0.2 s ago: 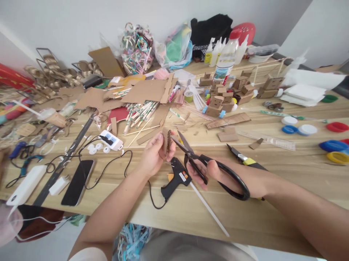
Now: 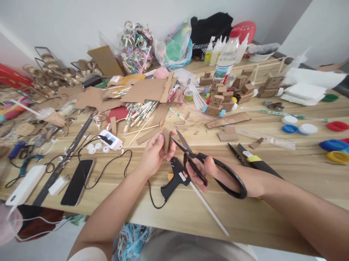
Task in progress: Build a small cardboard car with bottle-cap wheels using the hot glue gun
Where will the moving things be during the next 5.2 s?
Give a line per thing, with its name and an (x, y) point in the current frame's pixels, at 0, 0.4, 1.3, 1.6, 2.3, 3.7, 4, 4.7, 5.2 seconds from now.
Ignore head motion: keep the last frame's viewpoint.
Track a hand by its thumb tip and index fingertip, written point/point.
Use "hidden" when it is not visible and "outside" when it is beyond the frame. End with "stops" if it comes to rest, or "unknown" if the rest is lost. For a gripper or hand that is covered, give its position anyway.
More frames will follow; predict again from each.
black scissors: (203, 165) (204, 165) (213, 153) (223, 132) (226, 135) stops
small brown cardboard piece: (167, 141) (170, 144) (180, 131) (179, 131) (186, 146) (189, 158) (190, 159) (190, 158) (189, 155)
left hand: (168, 130)/(173, 138) (173, 139)/(177, 147) (186, 127)/(184, 133) (186, 130)/(184, 126) (203, 152)/(189, 148) (201, 152)/(186, 158) (201, 153)/(191, 156) (199, 154)/(191, 152) (196, 152)/(189, 147)
right hand: (205, 157)/(202, 184) (205, 156)/(201, 184) (190, 146)/(206, 166) (214, 132)/(221, 138) (194, 144)/(193, 147) (192, 150)/(190, 154) (197, 150)/(187, 157) (198, 154)/(184, 153) (198, 153)/(183, 153)

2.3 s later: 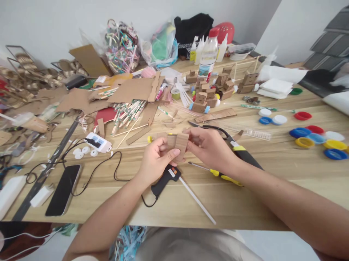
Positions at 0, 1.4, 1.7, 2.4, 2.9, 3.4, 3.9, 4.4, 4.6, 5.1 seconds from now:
small brown cardboard piece: (173, 143) (176, 154) (177, 155) (176, 154) (175, 151) (173, 148) (175, 147) (174, 145) (174, 147) (175, 148)
left hand: (186, 147)/(176, 145) (185, 147)/(174, 154) (185, 148)/(178, 152) (183, 149)/(177, 148) (181, 147)/(176, 143) (180, 144)/(175, 145) (181, 144)/(175, 145) (179, 145)/(173, 143) (176, 145)/(174, 144) (177, 150)/(175, 147)
right hand: (180, 140)/(179, 143) (178, 146)/(176, 150) (182, 146)/(173, 153) (183, 149)/(170, 150) (184, 149)/(169, 150) (183, 153)/(174, 155) (180, 149)/(178, 151) (176, 149)/(182, 150) (175, 150)/(181, 150) (172, 151)/(183, 149)

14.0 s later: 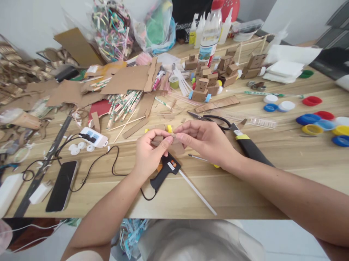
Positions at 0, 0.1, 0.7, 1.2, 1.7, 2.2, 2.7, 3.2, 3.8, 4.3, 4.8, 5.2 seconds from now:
small brown cardboard piece: (175, 144) (175, 144) (175, 143) (178, 142) (177, 142) (175, 143) (171, 138) stops
right hand: (170, 138)/(174, 138) (167, 141)/(175, 139) (166, 140)/(177, 138) (170, 134)/(174, 137) (170, 136)/(174, 140) (170, 138)/(171, 138) (180, 144)/(170, 146) (176, 142)/(173, 144) (177, 137)/(178, 143) (172, 139)/(180, 134) (170, 138)/(175, 136) (176, 138)/(175, 140)

